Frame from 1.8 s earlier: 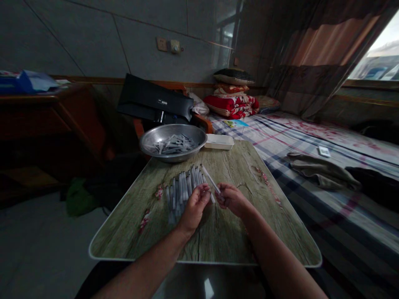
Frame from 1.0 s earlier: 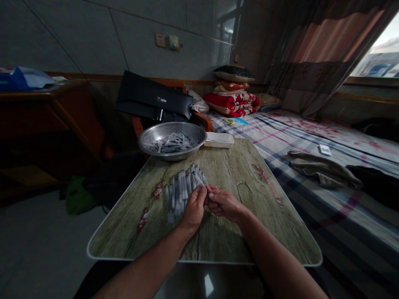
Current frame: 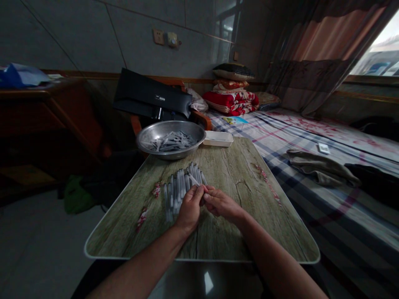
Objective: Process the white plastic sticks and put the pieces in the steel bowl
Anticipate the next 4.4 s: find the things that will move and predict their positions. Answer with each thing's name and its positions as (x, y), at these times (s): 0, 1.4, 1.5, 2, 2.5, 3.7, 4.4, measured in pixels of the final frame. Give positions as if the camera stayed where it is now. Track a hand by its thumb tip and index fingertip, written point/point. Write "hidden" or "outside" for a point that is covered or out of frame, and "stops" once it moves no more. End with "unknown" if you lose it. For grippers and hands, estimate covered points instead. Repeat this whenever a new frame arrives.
white plastic pen-like stick: (201, 189) (198, 187) (198, 187) (198, 188) (198, 190) (195, 197) (198, 211)
left hand: (202, 186)/(206, 192) (202, 185)/(201, 187) (201, 185)/(200, 186) (201, 185)/(205, 188) (201, 187)/(203, 189) (181, 172)/(180, 185) (208, 198)/(207, 185)

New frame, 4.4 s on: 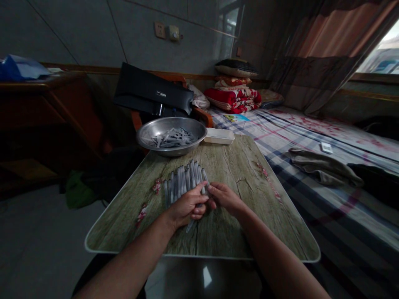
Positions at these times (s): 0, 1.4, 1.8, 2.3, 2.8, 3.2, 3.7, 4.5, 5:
white plastic pen-like stick: (198, 208) (194, 182) (193, 182) (193, 182) (192, 182) (187, 179) (173, 178) (197, 197) (200, 202)
left hand: (208, 195)/(208, 182) (199, 179)/(201, 181) (199, 178)/(201, 180) (200, 179)/(201, 180) (200, 178)/(201, 180) (193, 176)/(195, 178) (177, 172)/(178, 173) (200, 185)/(201, 186) (200, 189)/(202, 186)
right hand: (208, 185)/(209, 196) (210, 183)/(214, 188) (210, 182)/(213, 189) (212, 184)/(213, 183) (212, 184)/(214, 184) (214, 186)/(213, 185) (211, 192)/(214, 193) (218, 193)/(215, 183) (205, 197)/(200, 184)

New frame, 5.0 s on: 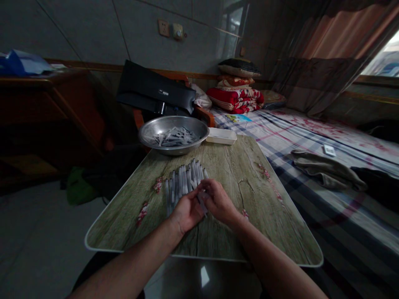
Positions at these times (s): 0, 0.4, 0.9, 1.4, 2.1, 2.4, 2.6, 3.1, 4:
white plastic pen-like stick: (206, 175) (206, 175) (206, 175) (219, 184) (214, 181) (210, 183) (204, 180) (206, 206) (201, 185)
right hand: (206, 197)/(201, 184) (221, 186)/(216, 178) (214, 192)/(212, 192) (219, 191)/(215, 187) (222, 176)/(217, 179) (216, 179)/(211, 192) (212, 183)/(210, 193) (217, 187)/(214, 169) (206, 193)/(204, 202)

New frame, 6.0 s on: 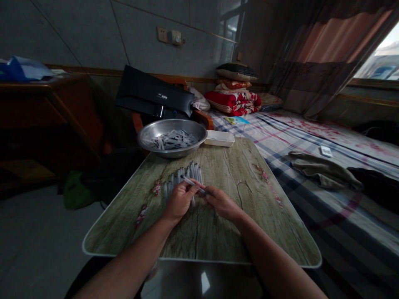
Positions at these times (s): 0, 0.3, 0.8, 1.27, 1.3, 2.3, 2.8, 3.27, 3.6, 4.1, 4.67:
white plastic pen-like stick: (196, 186) (196, 186) (192, 184) (192, 205) (192, 205) (191, 184) stops
left hand: (201, 184)/(202, 186) (201, 184)/(204, 188) (197, 180)/(197, 182) (205, 194)/(204, 193) (204, 194)/(205, 193) (198, 182)/(199, 183) stops
right hand: (205, 197)/(200, 198) (204, 195)/(199, 198) (204, 194)/(200, 191) (215, 184)/(216, 191) (214, 184)/(217, 191) (211, 187)/(212, 190) (211, 184)/(214, 192) (209, 188)/(212, 191) (211, 184)/(214, 194) (210, 187)/(212, 191) (212, 184)/(210, 186)

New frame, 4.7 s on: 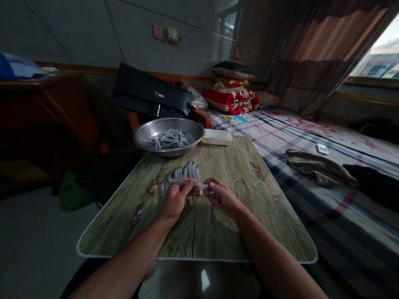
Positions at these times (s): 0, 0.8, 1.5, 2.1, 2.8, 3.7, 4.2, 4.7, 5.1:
white plastic pen-like stick: (187, 184) (184, 182) (189, 186) (192, 200) (196, 202) hidden hidden hidden hidden
pile of white plastic sticks: (180, 178) (180, 178) (180, 178) (180, 178) (180, 178) (180, 178) (182, 186) (186, 186) (186, 188)
left hand: (196, 181)/(196, 183) (188, 178)/(191, 181) (194, 181)/(194, 181) (193, 188)/(197, 184) (193, 191)/(196, 187) unknown
right hand: (209, 183)/(207, 185) (207, 188)/(211, 192) (205, 188)/(208, 191) (212, 189)/(212, 182) (202, 197)/(189, 186) (215, 188)/(213, 176) (216, 188)/(211, 178) (212, 195)/(204, 186) (215, 192)/(209, 185)

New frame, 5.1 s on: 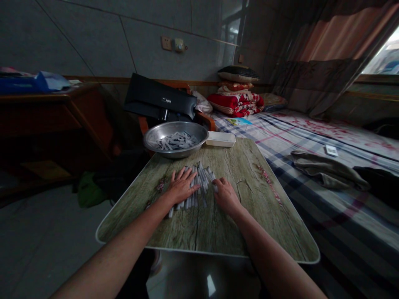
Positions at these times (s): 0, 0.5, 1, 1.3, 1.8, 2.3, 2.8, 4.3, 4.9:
white plastic pen-like stick: hidden (216, 180) (207, 181) (201, 188) (203, 200) (197, 188) (204, 197) (194, 192) (194, 185)
left hand: (199, 186)/(197, 172) (205, 191)/(204, 178) (213, 190)/(212, 193) (204, 187)/(204, 187) (204, 187)/(205, 191) (207, 189)/(204, 188) (209, 198)/(214, 193) (203, 193)/(206, 199) (199, 186)/(202, 192)
right hand: (218, 192)/(212, 185) (222, 190)/(219, 180) (212, 190)/(211, 183) (208, 200)/(206, 194) (210, 192)/(207, 183) (213, 182)/(208, 184) (206, 202)/(208, 209) (203, 199)/(205, 212) (199, 203)/(196, 206)

